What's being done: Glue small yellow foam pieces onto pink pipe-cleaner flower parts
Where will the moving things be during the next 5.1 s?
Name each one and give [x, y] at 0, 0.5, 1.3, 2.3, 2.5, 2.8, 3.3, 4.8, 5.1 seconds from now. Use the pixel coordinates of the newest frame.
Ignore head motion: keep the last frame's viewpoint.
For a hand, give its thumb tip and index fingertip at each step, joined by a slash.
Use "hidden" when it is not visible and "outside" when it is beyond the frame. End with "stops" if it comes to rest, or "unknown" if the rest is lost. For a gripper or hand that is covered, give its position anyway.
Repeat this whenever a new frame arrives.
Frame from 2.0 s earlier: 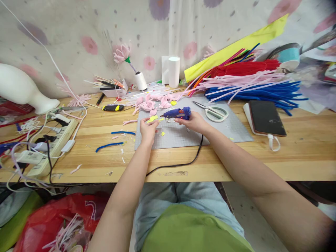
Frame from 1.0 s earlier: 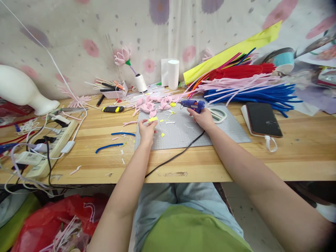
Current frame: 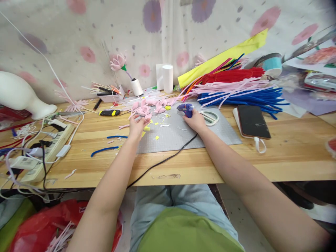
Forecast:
left hand: [144, 118]/[139, 116] [151, 115]/[148, 112] [156, 121]/[154, 116] [154, 113]/[153, 113] [163, 116]/[160, 114] [161, 114]/[160, 115] [159, 117]/[157, 117] [156, 116]/[156, 117] [157, 123]/[160, 121]
right hand: [182, 116]/[186, 112] [178, 128]/[183, 127] [161, 117]/[165, 112] [159, 107]/[164, 105] [160, 107]/[164, 106] [162, 105]/[166, 105] [168, 118]/[172, 116] [172, 120]/[175, 119] [175, 119]/[176, 117]

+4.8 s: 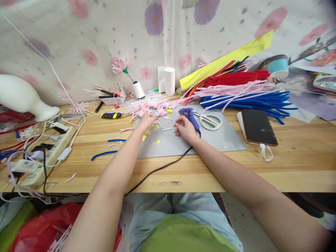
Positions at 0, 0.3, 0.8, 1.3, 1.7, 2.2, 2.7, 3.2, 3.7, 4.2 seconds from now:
short pale pink pipe-cleaner piece: hidden hidden hidden hidden hidden [166, 118] [164, 122] [163, 123] [166, 121] [160, 123]
left hand: [157, 119]/[158, 120] [158, 127]/[161, 124] [158, 118]/[159, 117] [163, 118]/[163, 124] [163, 117]/[161, 124] [164, 115]/[163, 120] [160, 124]/[161, 121] [162, 122]/[162, 118] [167, 124]/[167, 118] [160, 124]/[158, 117]
right hand: [174, 124]/[176, 122] [176, 123]/[177, 121] [174, 124]/[169, 118] [177, 123]/[175, 118] [176, 123]/[175, 118] [171, 130]/[167, 126] [170, 123]/[172, 120] [167, 124]/[166, 122] [167, 122]/[167, 118] [175, 124]/[173, 117]

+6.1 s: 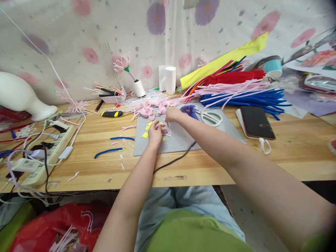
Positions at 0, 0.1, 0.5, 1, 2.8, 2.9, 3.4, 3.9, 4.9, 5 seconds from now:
short pale pink pipe-cleaner piece: [162, 125] [162, 124] [162, 126] [160, 125] [169, 114] [170, 114] [168, 116] [162, 119] stops
left hand: [160, 126]/[159, 121] [161, 126]/[160, 121] [162, 126]/[160, 121] [160, 125]/[159, 121] [169, 113]/[168, 107] [169, 113]/[168, 108] [166, 114]/[166, 111] [161, 118]/[160, 115] [161, 119]/[160, 117] [162, 120]/[162, 117]
right hand: [166, 122]/[165, 116] [166, 118]/[165, 113] [168, 107]/[167, 107] [166, 110]/[165, 111] [178, 109]/[177, 103] [178, 112]/[176, 105] [176, 120]/[173, 120] [171, 124]/[170, 118] [175, 107]/[170, 109] [176, 109]/[170, 110]

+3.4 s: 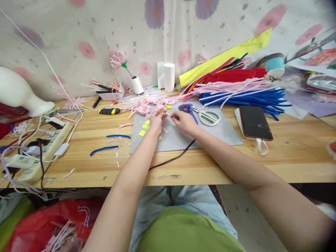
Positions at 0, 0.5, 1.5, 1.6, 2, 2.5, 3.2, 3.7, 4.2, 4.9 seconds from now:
short pale pink pipe-cleaner piece: [165, 114] [159, 118] [157, 119] [158, 119] [159, 119] [163, 120] [165, 121] stops
left hand: [164, 113]/[164, 109] [158, 116]/[157, 113] [158, 117]/[157, 115] [159, 118]/[159, 116] [161, 120]/[160, 116] [165, 121]/[163, 114] [165, 119]/[160, 112] [165, 119]/[161, 113] [165, 120]/[162, 113] [165, 122]/[165, 121]
right hand: [173, 119]/[170, 119] [168, 122]/[168, 116] [172, 105]/[168, 108] [172, 108]/[167, 108] [172, 111]/[166, 105] [164, 123]/[165, 116] [166, 119]/[168, 114] stops

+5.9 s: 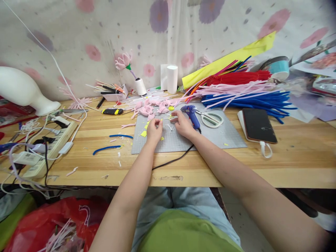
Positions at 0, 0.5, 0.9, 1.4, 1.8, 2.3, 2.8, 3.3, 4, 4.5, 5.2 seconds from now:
white-handled scissors: [208, 118] [208, 118] [208, 118] [208, 118] [208, 117] [212, 105] [183, 127] [180, 130] [206, 104] [205, 116] [208, 117]
left hand: [161, 121]/[161, 123] [168, 114]/[167, 115] [170, 117]/[169, 118] [170, 119]/[169, 120] [169, 115]/[166, 117] [166, 118]/[163, 119] [165, 122]/[162, 123] [166, 125]/[163, 123] [167, 123]/[163, 122] [164, 118]/[162, 119] [167, 120]/[167, 121]
right hand: [177, 125]/[171, 116] [177, 128]/[170, 115] [178, 131]/[170, 116] [199, 133]/[189, 123] [208, 120]/[211, 116] [211, 108]/[212, 112] [181, 130]/[186, 124] [178, 134]/[184, 131] [199, 107]/[202, 109] [203, 117]/[207, 115] [171, 131]/[173, 128]

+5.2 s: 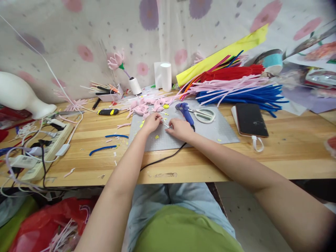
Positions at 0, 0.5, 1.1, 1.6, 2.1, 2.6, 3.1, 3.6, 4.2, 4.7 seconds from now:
left hand: [162, 119]/[162, 120] [161, 117]/[161, 119] [159, 122]/[165, 116] [157, 118]/[158, 120] [160, 118]/[163, 113] [156, 116]/[159, 108] [154, 125]/[152, 108] [146, 127]/[148, 112] [158, 126]/[161, 116] [140, 129]/[143, 120]
right hand: [166, 129]/[168, 127] [168, 131]/[167, 131] [171, 127]/[166, 128] [171, 124]/[167, 120] [173, 128]/[169, 116] [172, 128]/[165, 120] [170, 120]/[164, 111] [170, 120]/[163, 109] [164, 127]/[161, 120] [165, 126]/[161, 120]

